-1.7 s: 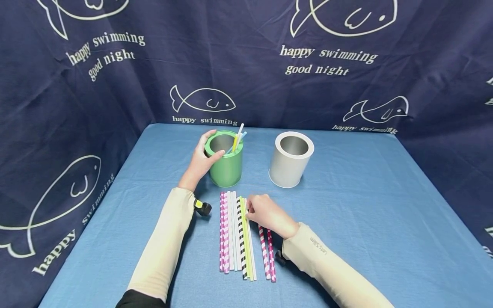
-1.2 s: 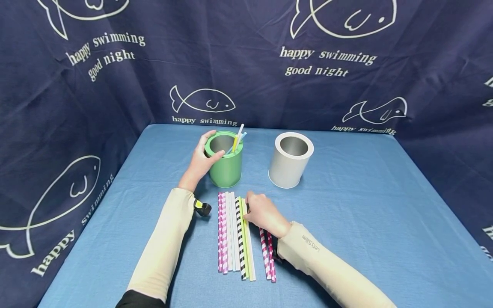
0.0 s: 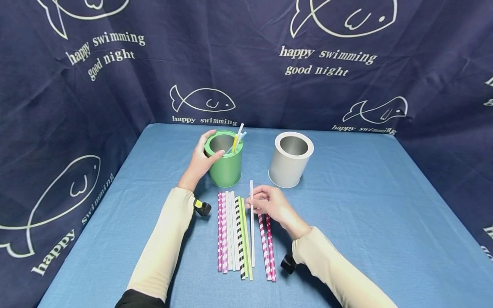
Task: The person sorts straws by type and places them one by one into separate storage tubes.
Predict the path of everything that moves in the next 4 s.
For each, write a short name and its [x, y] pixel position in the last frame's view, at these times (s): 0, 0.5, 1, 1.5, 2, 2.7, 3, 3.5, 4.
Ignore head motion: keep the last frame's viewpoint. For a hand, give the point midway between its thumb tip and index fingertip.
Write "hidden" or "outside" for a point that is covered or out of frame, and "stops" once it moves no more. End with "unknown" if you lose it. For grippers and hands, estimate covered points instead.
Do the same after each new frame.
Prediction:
pale pinkish-white straw: [253, 223] [252, 210] [255, 182] [252, 152] [250, 142] [243, 139] [239, 140] stops
right hand: [254, 200] [255, 189] [257, 171] [257, 145] [260, 138] [249, 132] [242, 134] [237, 139] [240, 139]

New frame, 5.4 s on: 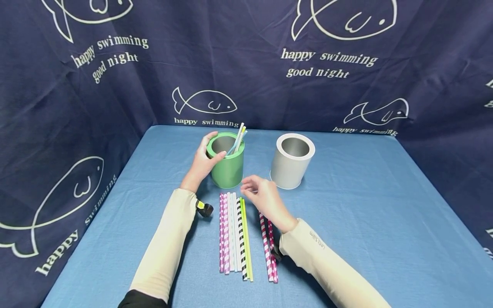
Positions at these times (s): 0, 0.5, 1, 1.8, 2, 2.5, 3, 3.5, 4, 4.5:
yellow straw: [247, 240] [247, 240] [247, 240] [248, 241] [248, 241] [249, 222] [251, 195] [253, 152] [252, 124] [238, 135]
right hand: [245, 188] [248, 210] [250, 222] [249, 226] [251, 225] [253, 207] [252, 183] [253, 146] [252, 121] [238, 131]

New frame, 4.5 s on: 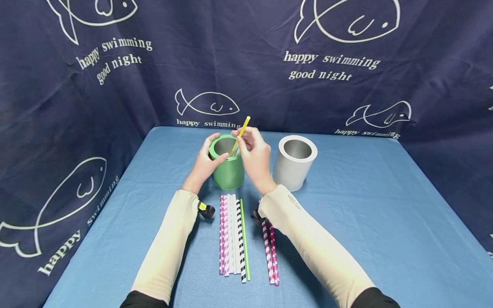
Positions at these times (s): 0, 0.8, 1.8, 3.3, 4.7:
yellow straw: [240, 136] [242, 143] stops
green straw: [245, 240] [245, 240] [245, 240] [244, 241] [250, 197]
right hand: [241, 133] [238, 138] [261, 163] [245, 222] [250, 179]

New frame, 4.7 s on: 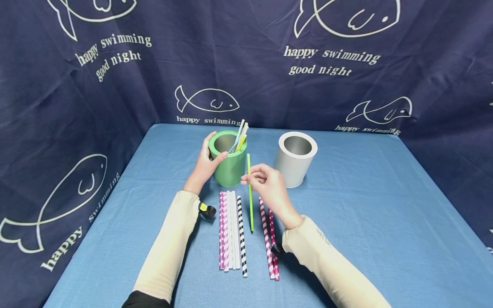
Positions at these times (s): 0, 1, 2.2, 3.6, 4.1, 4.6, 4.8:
green straw: [250, 193] [244, 135] [239, 137] [220, 137] stops
right hand: [250, 175] [245, 130] [240, 134] [243, 184] [240, 204] [237, 208] [238, 209]

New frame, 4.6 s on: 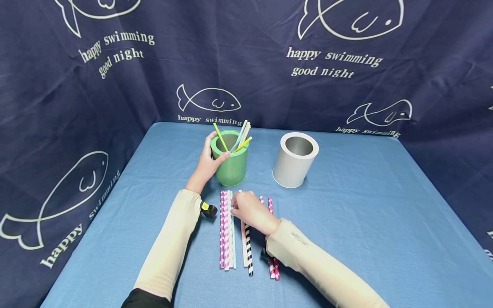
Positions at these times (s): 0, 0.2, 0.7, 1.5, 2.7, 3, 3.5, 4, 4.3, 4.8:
light blue straw: [233, 229] [233, 229] [232, 229] [234, 229] [238, 194] [248, 163] [258, 128] [246, 135] [242, 138] [239, 140]
right hand: [236, 209] [236, 210] [235, 210] [235, 214] [238, 183] [248, 158] [259, 125] [247, 133] [242, 136] [240, 139]

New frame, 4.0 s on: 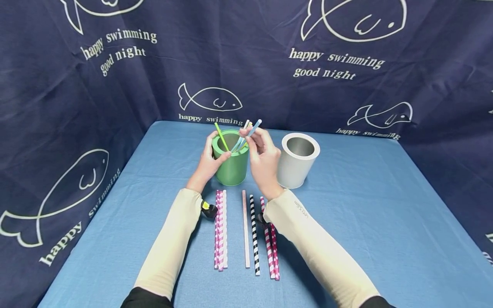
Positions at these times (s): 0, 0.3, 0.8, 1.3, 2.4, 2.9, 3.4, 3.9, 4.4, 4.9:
silver storage tube: [297, 160] [297, 160] [297, 160] [297, 160] [297, 160] [298, 162] [299, 172] stops
left hand: [229, 141] [228, 141] [228, 142] [229, 142] [222, 140] [216, 158] [220, 190] [224, 207] stops
right hand: [250, 133] [244, 136] [242, 139] [257, 138] [311, 146] [311, 149] [312, 160] stops

